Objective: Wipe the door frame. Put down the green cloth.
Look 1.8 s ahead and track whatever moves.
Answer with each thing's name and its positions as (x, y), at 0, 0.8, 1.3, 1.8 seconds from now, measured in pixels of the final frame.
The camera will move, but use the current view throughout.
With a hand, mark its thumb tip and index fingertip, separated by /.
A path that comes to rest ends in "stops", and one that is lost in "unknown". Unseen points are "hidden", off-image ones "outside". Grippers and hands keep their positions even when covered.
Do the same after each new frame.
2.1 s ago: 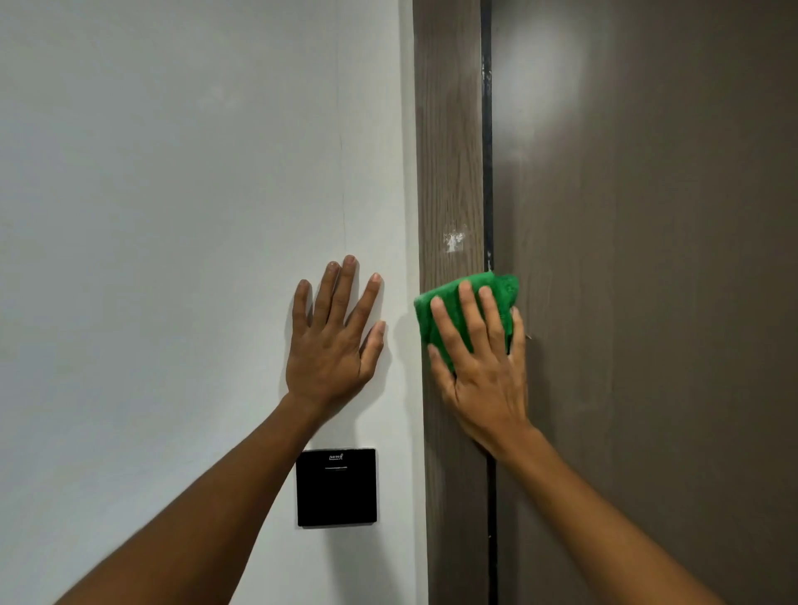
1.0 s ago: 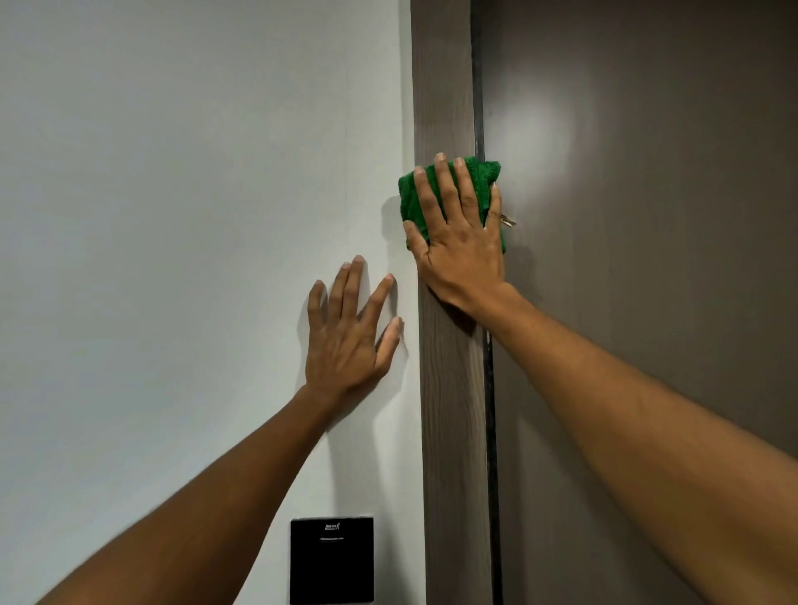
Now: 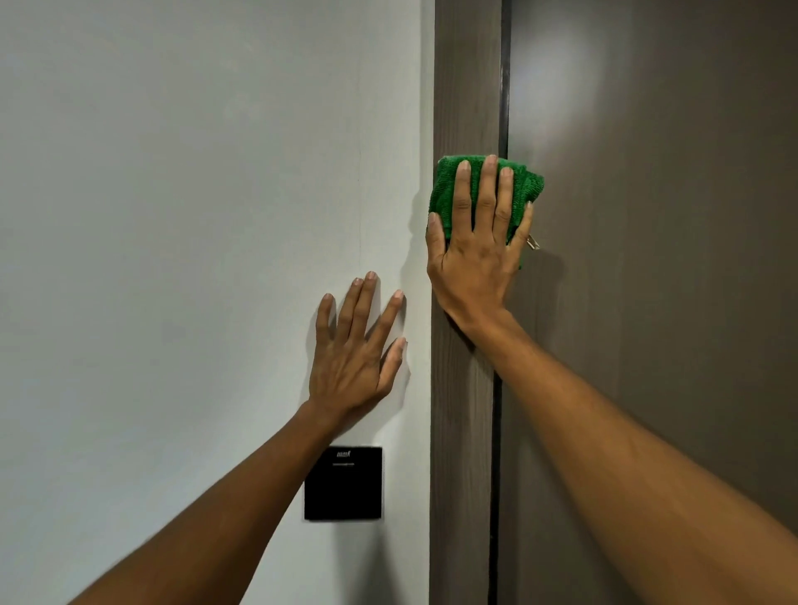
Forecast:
green cloth: (484, 203) (467, 467) (532, 554) outside
left hand: (401, 340)/(392, 289) (424, 463)/(412, 428) (506, 551)/(493, 515) outside
right hand: (438, 216)/(470, 172) (435, 500)/(452, 443) (540, 543)/(561, 534) outside

